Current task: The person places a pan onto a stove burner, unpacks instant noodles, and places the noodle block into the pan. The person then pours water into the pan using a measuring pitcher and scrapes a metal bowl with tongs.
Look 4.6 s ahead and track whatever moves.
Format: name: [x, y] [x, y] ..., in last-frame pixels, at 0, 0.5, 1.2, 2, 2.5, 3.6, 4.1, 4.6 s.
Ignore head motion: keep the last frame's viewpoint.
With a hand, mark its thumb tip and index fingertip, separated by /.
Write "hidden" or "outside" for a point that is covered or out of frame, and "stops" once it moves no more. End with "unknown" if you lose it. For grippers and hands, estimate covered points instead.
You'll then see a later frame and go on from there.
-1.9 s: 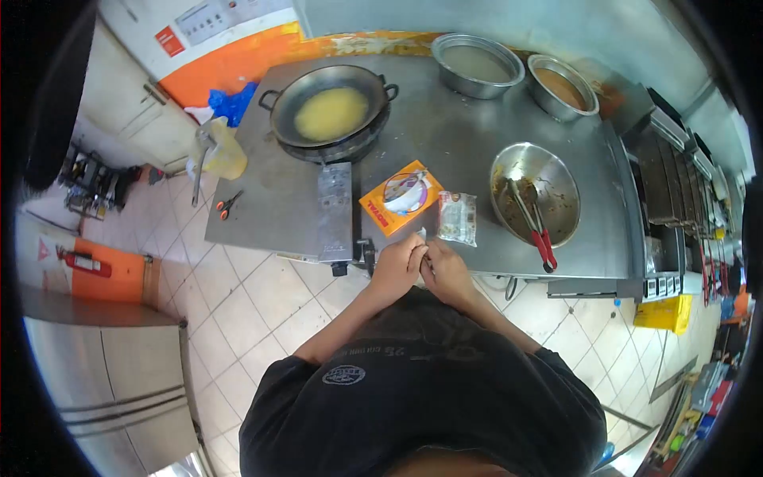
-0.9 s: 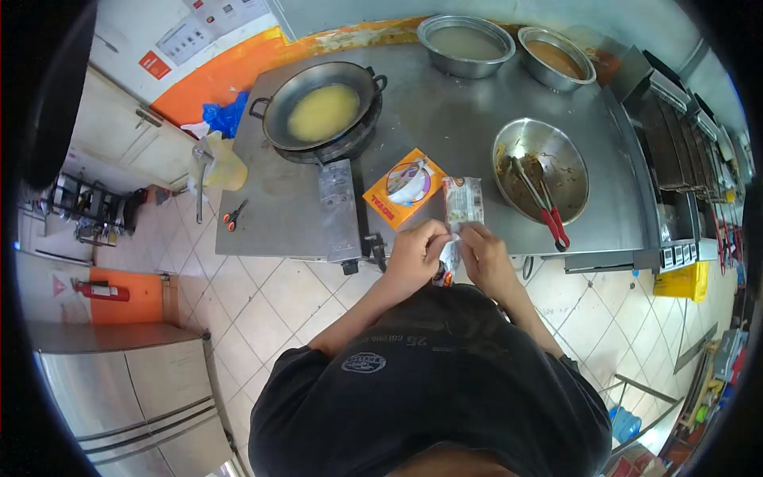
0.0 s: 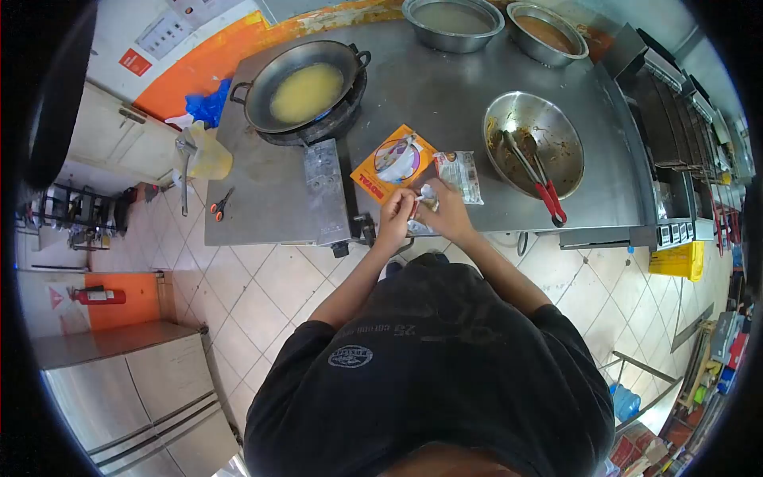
instant noodle packet: [421, 212] [412, 210] [416, 208] [425, 200] [406, 192] [390, 223] [389, 213] [397, 205]
left hand: [411, 198]/[415, 197] [408, 213]/[401, 191] [399, 202]/[400, 193] [396, 194]/[419, 184] [375, 175]/[401, 165] [426, 238]/[378, 195] [405, 233]/[371, 196] [409, 230]/[373, 191]
right hand: [426, 203]/[427, 184] [426, 193]/[429, 175] [430, 182]/[430, 177] [418, 211]/[433, 192] [425, 193]/[425, 150] [401, 235]/[404, 211] [432, 199]/[429, 198] [449, 187]/[452, 174]

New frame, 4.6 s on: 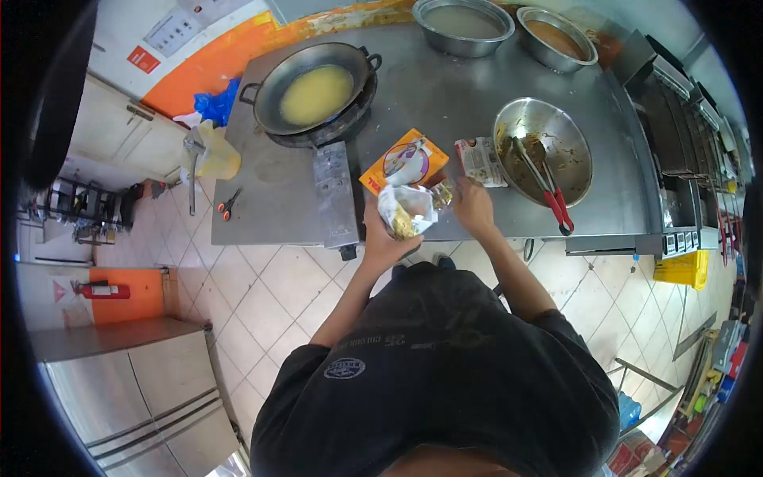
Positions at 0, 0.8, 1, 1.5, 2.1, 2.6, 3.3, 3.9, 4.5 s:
instant noodle packet: [407, 210] [468, 210] [474, 194] [465, 193] [453, 192] stops
instant noodle packet: [480, 162] [506, 214] [512, 228] [480, 221] [422, 199] [420, 211] [424, 215] [425, 249] [422, 254]
foil seasoning sachet: [442, 193] [447, 158] stops
left hand: [418, 236]/[382, 196] [464, 231]/[458, 191] [464, 215]/[465, 170] [468, 219]/[469, 187] [399, 200]/[395, 181] [399, 215]/[386, 188] [395, 214]/[402, 197] [418, 209]/[417, 210] [416, 214]/[420, 219]
right hand: [458, 192]/[461, 180] [495, 234]/[519, 220] [504, 248]/[527, 235] [519, 212]/[482, 207] [464, 207]/[462, 202] [458, 211]/[461, 220] [451, 219]/[453, 219] [440, 233]/[431, 232] [429, 253]/[426, 245]

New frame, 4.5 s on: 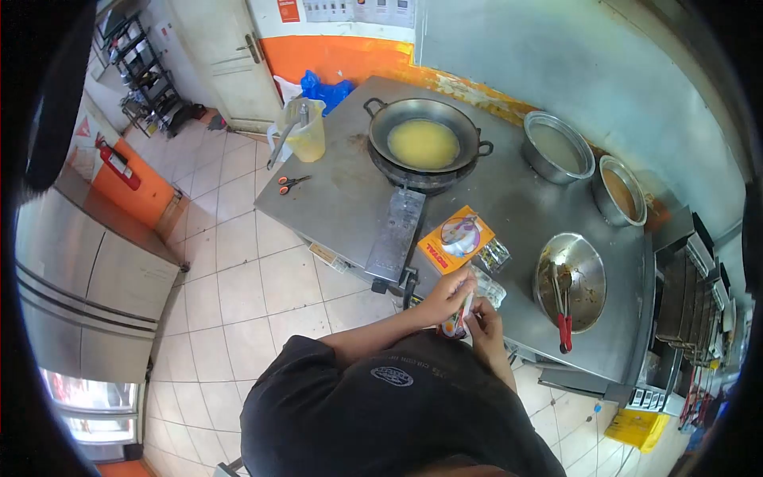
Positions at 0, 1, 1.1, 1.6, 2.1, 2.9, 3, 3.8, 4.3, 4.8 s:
instant noodle packet: [460, 315] [475, 309] [475, 310] [466, 309] [463, 305] stops
left hand: [473, 282]/[471, 288] [481, 310]/[486, 290] [482, 308]/[483, 293] [471, 299]/[473, 294] [464, 292]/[465, 291] [460, 283]/[459, 281] [472, 298]/[471, 293] [468, 302]/[469, 301] [465, 286]/[475, 285] [455, 269]/[469, 279]
right hand: [464, 317]/[465, 310] [493, 294]/[488, 291] [493, 295]/[488, 291] [484, 296]/[485, 291] [468, 298]/[471, 293] [480, 297]/[478, 297] [480, 297]/[479, 297] [477, 301]/[474, 297] [484, 304]/[477, 302] [482, 308]/[481, 304]

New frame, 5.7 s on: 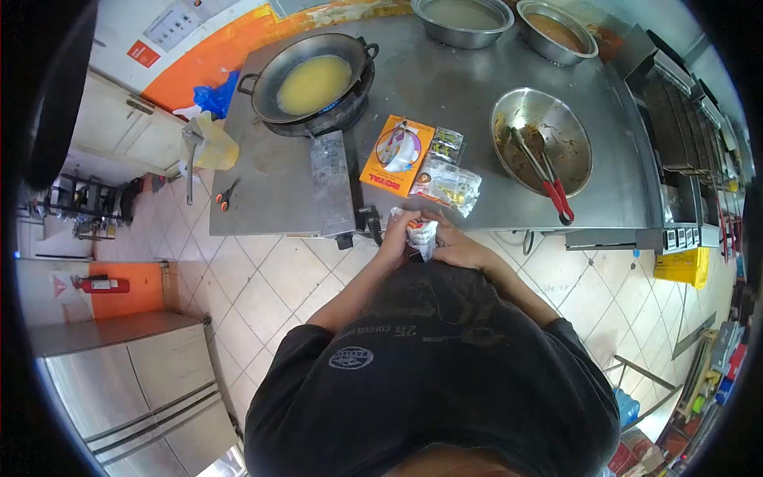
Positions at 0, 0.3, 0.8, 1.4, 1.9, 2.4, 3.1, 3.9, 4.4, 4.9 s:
instant noodle packet: [420, 234] [419, 227] [418, 220] [423, 215] [406, 207] [410, 212] [420, 179] [411, 209] [398, 196] [349, 220]
small seasoning oil sachet: hidden [447, 233] [462, 150] [452, 140] [452, 140] hidden hidden hidden hidden hidden
yellow dry noodle block: hidden hidden hidden hidden hidden hidden hidden [416, 201] [402, 190] [365, 206]
left hand: [416, 213]/[419, 212] [404, 207]/[425, 212] [394, 201]/[415, 200] [408, 195]/[421, 197] [385, 190]/[405, 188] [385, 195]/[408, 193] [423, 200]/[395, 171] [368, 182]/[367, 183] [427, 247]/[353, 198] [375, 250]/[323, 220]
right hand: [430, 252]/[417, 230] [438, 233]/[437, 224] [471, 153]/[470, 154] [427, 226]/[426, 202] [427, 206]/[420, 193] [466, 137]/[465, 143] [433, 197]/[435, 187] [435, 207]/[430, 191] [422, 202]/[416, 182] [359, 221]/[358, 193]

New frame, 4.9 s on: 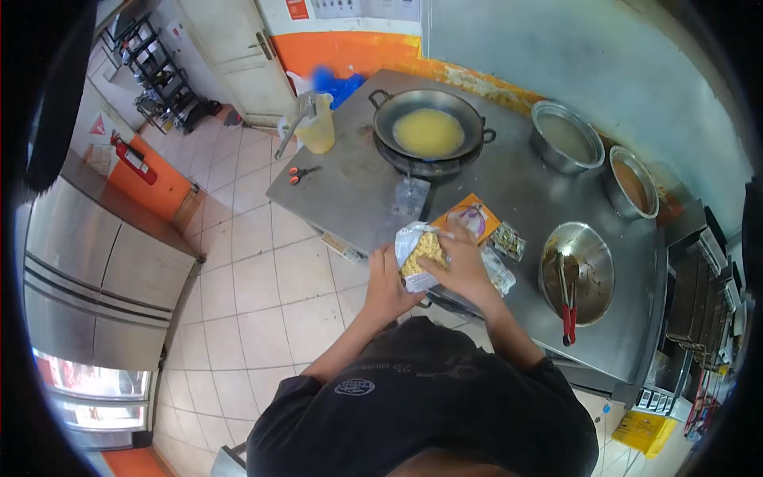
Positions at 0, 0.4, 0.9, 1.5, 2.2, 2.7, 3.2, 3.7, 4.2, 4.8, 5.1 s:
instant noodle packet: [496, 272] [496, 272] [496, 272] [496, 272] [506, 294] [473, 238] [420, 125] [381, 107] [376, 104] [417, 98] [404, 97]
instant noodle packet: [420, 255] [394, 145] [395, 112] [431, 100] [522, 239] [508, 237] stops
yellow dry noodle block: [426, 253] [417, 132] [426, 134] stops
yellow dry noodle block: hidden hidden hidden hidden hidden hidden [428, 138] [445, 101] [435, 118] [448, 121] [448, 121]
left hand: [419, 290]/[397, 244] [384, 174]/[368, 133] [374, 132]/[372, 102] [418, 110]/[425, 81] [517, 268]/[514, 219] [464, 263]/[460, 216] [400, 154]/[389, 107] [371, 131]/[357, 97] [365, 129]/[351, 94] [417, 109]/[430, 104] [411, 99]/[424, 88]
right hand: [424, 261]/[433, 240] [424, 118]/[426, 121] [446, 113]/[468, 107] [486, 291]/[516, 263] [498, 323]/[530, 294] [494, 253]/[499, 242] [440, 121]/[444, 127] [459, 101]/[465, 105] [454, 119]/[457, 110] [502, 207]/[508, 192] [501, 277]/[521, 269]

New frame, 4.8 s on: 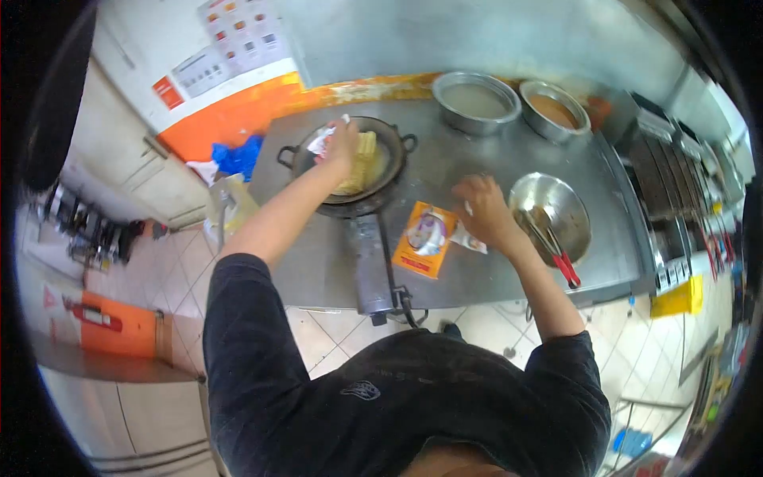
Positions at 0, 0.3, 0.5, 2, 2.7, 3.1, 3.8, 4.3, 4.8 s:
instant noodle packet: [324, 141] [309, 144] [306, 134] [607, 436] [646, 412] hidden hidden hidden hidden
instant noodle packet: [470, 236] [470, 236] [485, 223] [623, 457] [658, 427] hidden hidden hidden hidden
clear plastic measuring pitcher: hidden hidden hidden outside outside outside outside outside [650, 444]
left hand: [330, 152]/[340, 140] [318, 143]/[325, 126] [308, 152]/[292, 119] [617, 426]/[621, 434] [657, 403]/[653, 409] [645, 476]/[641, 475] [659, 463]/[649, 469] [695, 373]/[689, 376] [681, 366]/[680, 361]
right hand: [460, 210]/[458, 193] [486, 265]/[498, 246] [470, 239]/[489, 232] [598, 453]/[613, 443] [642, 418]/[647, 413] unknown

